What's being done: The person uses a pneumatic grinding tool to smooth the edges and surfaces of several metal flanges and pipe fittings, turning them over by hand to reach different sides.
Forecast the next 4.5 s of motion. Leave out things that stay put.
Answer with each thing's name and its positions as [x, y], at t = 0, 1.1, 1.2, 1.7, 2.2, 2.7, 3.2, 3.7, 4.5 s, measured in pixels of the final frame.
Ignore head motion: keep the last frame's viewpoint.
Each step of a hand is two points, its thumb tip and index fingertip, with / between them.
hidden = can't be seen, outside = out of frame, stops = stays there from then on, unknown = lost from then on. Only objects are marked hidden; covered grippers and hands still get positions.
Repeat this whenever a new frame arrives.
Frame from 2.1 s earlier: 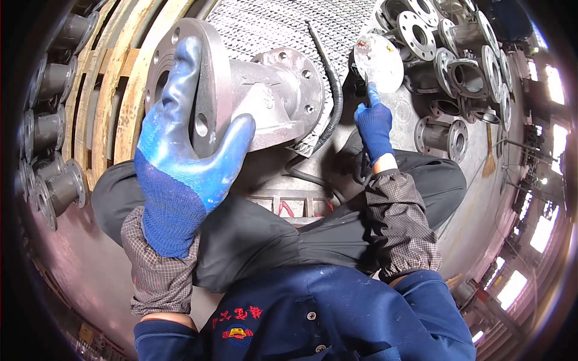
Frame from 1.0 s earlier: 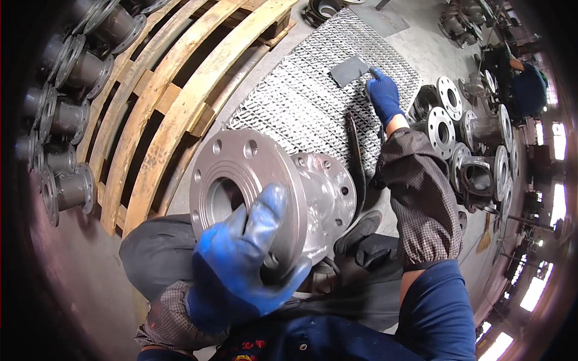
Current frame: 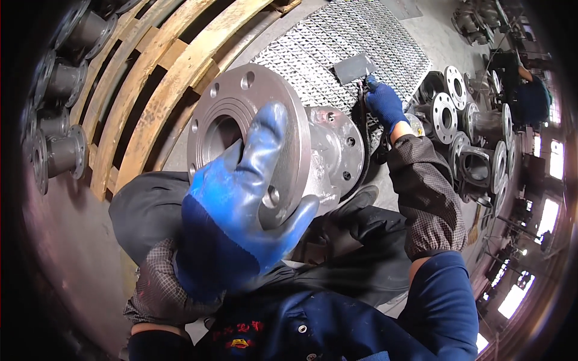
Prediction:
cast metal Y-shaped flanged valve body: [280, 149] [290, 159] [311, 162] [327, 169] [289, 149] [296, 151] [299, 154] [243, 135] [261, 135]
left hand: [290, 198]/[279, 103] [287, 183]/[280, 107] [297, 174]/[298, 105] [295, 173]/[290, 101] [250, 150]/[217, 85] [254, 150]/[234, 80] [233, 152]/[264, 144] [167, 127]/[163, 97] [190, 143]/[210, 115]
right hand: [370, 92]/[368, 84] [384, 82]/[376, 69] [420, 93]/[414, 75] [379, 213]/[381, 200] [357, 214]/[358, 203] [350, 220]/[352, 210] [347, 224]/[349, 214] [349, 226]/[349, 217] [387, 217]/[380, 203]

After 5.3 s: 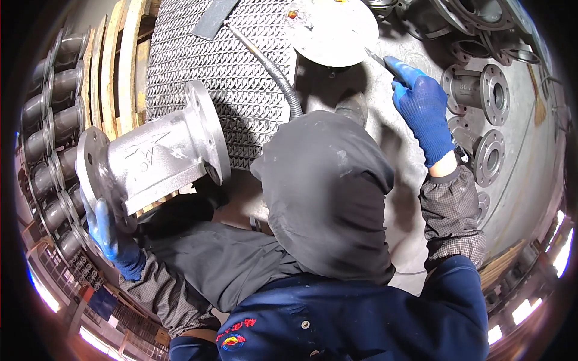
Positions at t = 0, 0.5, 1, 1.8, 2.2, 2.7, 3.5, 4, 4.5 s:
cast metal Y-shaped flanged valve body: [155, 158] [154, 159] [165, 154] [152, 161] [158, 158] [156, 157] [159, 157] [155, 182] [147, 205]
long thin metal file scraper: [397, 77] [394, 76] [408, 68] [269, 134] [276, 154] [281, 151] [289, 155] [313, 135] [301, 132]
left hand: [121, 210]/[97, 201] [117, 213]/[96, 201] [110, 190]/[98, 169] [116, 174]/[105, 151] [116, 172]/[102, 154] [119, 172]/[106, 153] [121, 169]/[106, 146] [124, 174]/[94, 140] [124, 187]/[79, 159]
right hand: [400, 79]/[389, 60] [395, 79]/[384, 63] [402, 74]/[386, 52] [297, 146]/[259, 124] [289, 146]/[245, 127] [295, 154]/[258, 133] [298, 154]/[265, 132] [304, 123]/[258, 115] [297, 126]/[255, 124]

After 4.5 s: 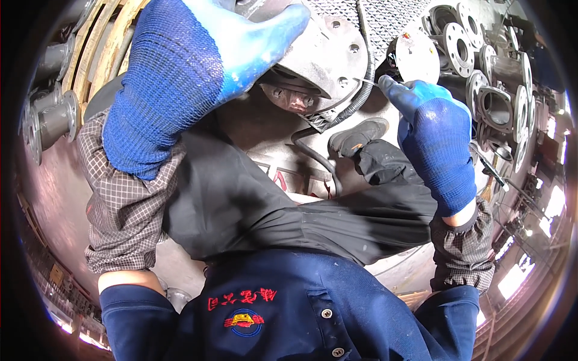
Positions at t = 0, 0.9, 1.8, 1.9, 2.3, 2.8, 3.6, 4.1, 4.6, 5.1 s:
cast metal Y-shaped flanged valve body: [312, 56] [313, 59] [298, 42] [297, 41] [300, 41] [309, 50] [307, 50] [278, 33] stops
long thin metal file scraper: [424, 113] [427, 109] [370, 106] [368, 104] [373, 100] [425, 113] [431, 110] [369, 100] stops
left hand: [312, 11]/outside [312, 13]/outside [269, 2]/outside [263, 7]/outside [272, 4]/outside [283, 11]/outside [283, 7]/outside [231, 2]/outside [218, 3]/outside [213, 4]/outside
right hand: [418, 107]/[390, 83] [406, 98]/[396, 89] [371, 125]/[373, 98] [371, 122]/[373, 95] [376, 118]/[379, 91] [418, 105]/[399, 81] [409, 93]/[386, 81] [369, 117]/[371, 90] [365, 112]/[366, 85] [361, 111]/[366, 86]

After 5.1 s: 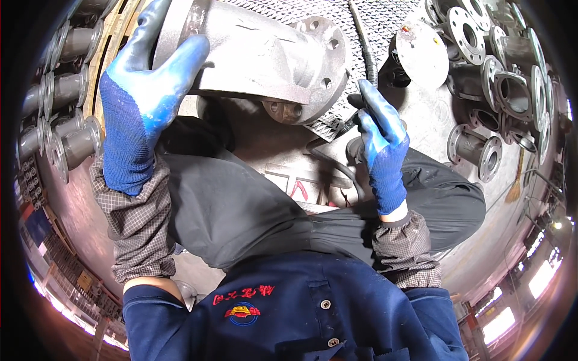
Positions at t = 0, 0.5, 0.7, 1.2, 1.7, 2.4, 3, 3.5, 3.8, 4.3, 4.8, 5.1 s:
cast metal Y-shaped flanged valve body: [255, 54] [257, 55] [257, 56] [260, 59] [266, 71] [262, 80] [260, 59] [260, 57] [256, 57] [255, 56] [232, 72] [223, 77]
long thin metal file scraper: [367, 106] [369, 110] [371, 106] [373, 115] [433, 108] [433, 103] [382, 90] [377, 81] [374, 71] [395, 82] [298, 178] [302, 149]
left hand: [190, 41]/[167, 11] [200, 37]/[174, 7] [203, 37]/[181, 3] [208, 37]/outside [250, 40]/outside [246, 34]/outside [217, 36]/outside [210, 40]/outside [203, 43]/[183, 3] [212, 39]/outside [215, 88]/[175, 24] [231, 108]/[193, 44]
right hand: [363, 117]/[364, 90] [369, 122]/[366, 95] [374, 116]/[369, 86] [373, 125]/[369, 97] [421, 97]/[395, 76] [406, 93]/[392, 85] [344, 87]/[366, 59] [350, 69]/[358, 50] [354, 60]/[355, 46] [379, 61]/[372, 53] [266, 142]/[281, 92] [284, 114]/[293, 62]

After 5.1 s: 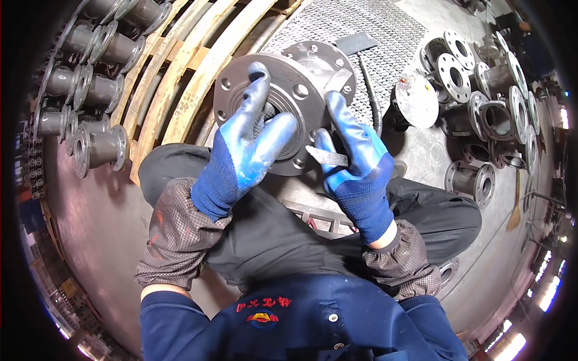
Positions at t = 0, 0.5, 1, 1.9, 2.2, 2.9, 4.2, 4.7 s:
cast metal Y-shaped flanged valve body: [284, 104] [294, 110] [299, 107] [308, 106] [311, 105] [313, 106] [318, 70] [284, 73]
long thin metal file scraper: [336, 159] [349, 167] [373, 155] [388, 99] [386, 94] [389, 103] [387, 99] [369, 57]
left hand: [287, 126]/[261, 76] [282, 60]/[272, 38] [283, 51]/[279, 48] [266, 52]/[288, 54] [272, 51]/[293, 55] [277, 51]/[304, 48] [284, 20]/[287, 30] [220, 63]/[239, 67]
right hand: [322, 136]/[335, 98] [338, 129]/[348, 98] [368, 128]/[371, 106] [358, 95]/[364, 89] [354, 90]/[362, 91] [362, 99]/[363, 95] [375, 66]/[368, 81] [343, 35]/[337, 45]

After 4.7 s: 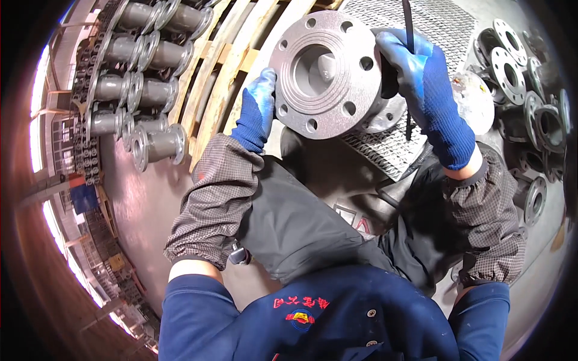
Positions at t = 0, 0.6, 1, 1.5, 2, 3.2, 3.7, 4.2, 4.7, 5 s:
cast metal Y-shaped flanged valve body: [330, 79] [344, 70] [243, 73] [166, 98] [168, 97] hidden hidden hidden hidden hidden
long thin metal file scraper: [410, 63] [419, 58] [294, 35] [193, 72] [258, 46] [490, 224] [474, 323] [439, 308] [403, 290] [411, 314]
gray flanged pipe fitting: hidden hidden hidden hidden hidden [476, 289] [476, 289] [476, 289] [440, 288] [449, 300]
left hand: [267, 70]/[287, 71] [290, 43]/[303, 53] [199, 63]/[219, 65] [154, 95]/[143, 93] [172, 96]/[154, 89] [353, 7]/[353, 6] [527, 207]/[526, 191] [490, 275]/[487, 267] [437, 265]/[440, 262] [455, 276]/[450, 274]
right hand: [380, 40]/[376, 51] [396, 53]/[389, 42] [270, 29]/[272, 36] [166, 75]/[165, 70] [239, 48]/[242, 50] [512, 204]/[473, 177] [492, 322]/[492, 311] [472, 299]/[477, 297] [420, 295]/[420, 283] [430, 299]/[432, 289]

